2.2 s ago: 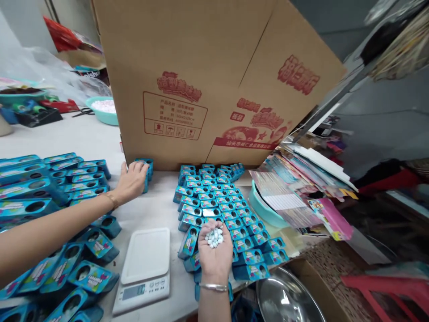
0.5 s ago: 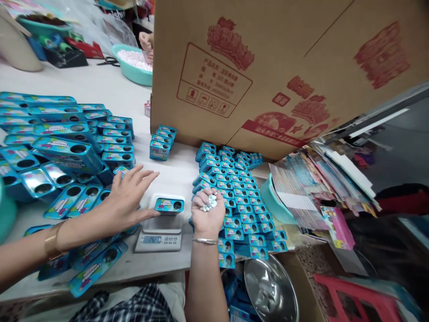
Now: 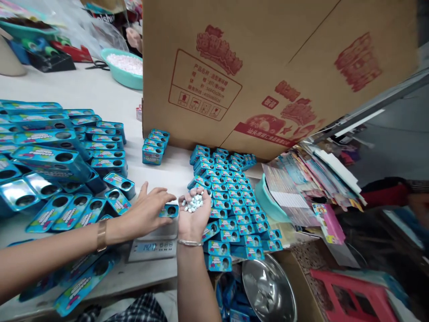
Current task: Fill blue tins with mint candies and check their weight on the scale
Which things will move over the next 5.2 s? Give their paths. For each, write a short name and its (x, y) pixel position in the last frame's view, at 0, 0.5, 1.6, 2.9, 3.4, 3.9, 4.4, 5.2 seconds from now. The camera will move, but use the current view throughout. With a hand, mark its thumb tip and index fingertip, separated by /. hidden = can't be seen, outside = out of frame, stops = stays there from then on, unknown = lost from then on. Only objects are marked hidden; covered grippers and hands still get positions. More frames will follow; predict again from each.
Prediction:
handful of mint candies: (194, 203) (197, 206) (195, 207) (202, 207) (206, 207) (203, 208) (195, 208) (218, 211)
left hand: (170, 218)/(176, 201) (171, 220)/(176, 205) (168, 219)/(173, 202) (166, 220)/(172, 204) (161, 216)/(166, 189) (152, 208)/(156, 196) (164, 209)/(170, 203) (148, 200)/(150, 193)
right hand: (203, 190)/(200, 193) (203, 192)/(201, 196) (203, 193)/(201, 197) (208, 195)/(208, 200) (211, 195)/(212, 202) (209, 194)/(208, 200) (203, 194)/(201, 199) (221, 199)/(225, 207)

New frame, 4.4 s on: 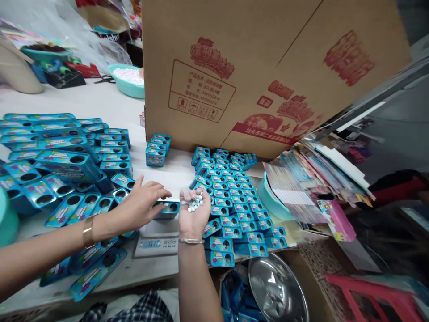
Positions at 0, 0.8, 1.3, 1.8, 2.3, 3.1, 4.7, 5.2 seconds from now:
blue candy tin: hidden hidden hidden hidden hidden hidden (160, 194) (165, 214)
handful of mint candies: (195, 203) (216, 205) (208, 207) (201, 207) (193, 208) (220, 214) (215, 215) (213, 214)
left hand: (166, 204)/(171, 199) (151, 196)/(153, 190) (151, 205)/(172, 201) (154, 209)/(160, 215) (173, 200)/(180, 203) (163, 220)/(172, 190) (154, 195)/(157, 192) (145, 197)/(144, 192)
right hand: (202, 190)/(200, 195) (219, 194)/(223, 201) (213, 195)/(215, 198) (205, 194)/(207, 198) (200, 196)/(200, 198) (226, 201)/(228, 204) (220, 201)/(222, 205) (219, 200)/(219, 204)

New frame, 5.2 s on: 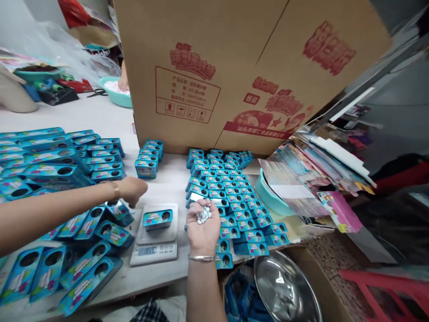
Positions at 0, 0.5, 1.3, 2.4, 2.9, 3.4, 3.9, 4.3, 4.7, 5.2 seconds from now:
blue candy tin: (158, 219) (158, 219) (158, 219) (175, 196) (177, 194) (164, 204) (157, 215) (157, 215) (157, 215) (167, 187)
handful of mint candies: (204, 215) (200, 213) (196, 210) (186, 205) (189, 203) (201, 205) (202, 209) (197, 207) (191, 201) (206, 206)
right hand: (209, 200)/(210, 205) (206, 200)/(207, 202) (202, 197)/(201, 200) (193, 193)/(192, 194) (194, 192)/(194, 193) (208, 195)/(209, 196) (208, 196)/(209, 199) (204, 193)/(203, 198) (196, 188)/(195, 192) (212, 192)/(212, 197)

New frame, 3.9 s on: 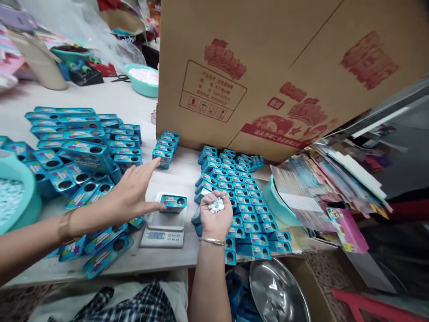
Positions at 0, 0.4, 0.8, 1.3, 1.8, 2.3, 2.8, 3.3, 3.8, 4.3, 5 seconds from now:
blue candy tin: (173, 203) (173, 203) (173, 203) (182, 179) (186, 143) stops
blue candy tin: hidden hidden hidden hidden hidden hidden hidden (196, 172) (173, 201) (173, 201) (174, 188)
handful of mint candies: (216, 205) (212, 202) (207, 195) (221, 202) (239, 210) (248, 224) (255, 226) (254, 236) (235, 222) (210, 200) (204, 201)
left hand: (164, 206)/(162, 164) (147, 212)/(153, 179) (164, 214)/(174, 186) (178, 179)/(182, 176) (190, 143)/(195, 133) (194, 152)/(195, 142) (201, 152)/(203, 146) (191, 175)/(196, 171) (165, 211)/(174, 181) (160, 202)/(164, 176) (172, 193)/(175, 183)
right hand: (223, 193)/(223, 196) (220, 190)/(219, 194) (213, 184)/(212, 187) (228, 189)/(227, 194) (246, 198)/(244, 203) (255, 211)/(255, 217) (262, 214)/(261, 220) (261, 221)/(261, 228) (241, 208)/(241, 214) (216, 187)/(214, 191) (212, 191)/(211, 191)

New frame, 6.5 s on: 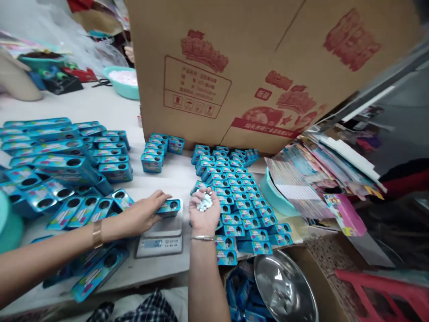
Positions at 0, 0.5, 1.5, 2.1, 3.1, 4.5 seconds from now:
blue candy tin: (168, 207) (163, 207) hidden hidden (171, 200) (174, 150)
handful of mint candies: (204, 203) (203, 198) (195, 196) (198, 201) (220, 201) (227, 213)
left hand: (160, 214)/(173, 195) (147, 212)/(153, 180) (188, 202)/(192, 202) (193, 200)/(197, 200) (174, 197)/(184, 188) (156, 211)/(168, 200)
right hand: (210, 189)/(210, 191) (206, 187)/(206, 188) (199, 184)/(199, 186) (202, 188)/(203, 190) (225, 191)/(227, 192) (233, 201)/(237, 203)

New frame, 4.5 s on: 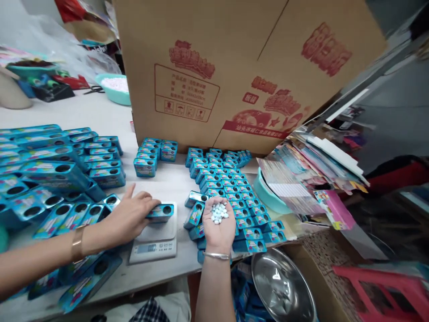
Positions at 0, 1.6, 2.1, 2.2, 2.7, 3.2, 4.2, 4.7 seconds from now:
blue candy tin: (160, 212) (156, 216) (157, 215) (157, 215) (158, 214) (164, 202) (175, 198) (160, 214)
handful of mint candies: (219, 213) (168, 197) hidden hidden hidden hidden hidden hidden
small handful of mint candies: hidden hidden hidden hidden hidden hidden (181, 203) (199, 206)
left hand: (148, 214)/(161, 203) (154, 226)/(163, 203) unknown
right hand: (224, 201)/(228, 202) (175, 181)/(173, 183) outside outside (202, 189)/(201, 192) (199, 195)/(194, 196) (187, 192)/(186, 193) (204, 193)/(203, 196)

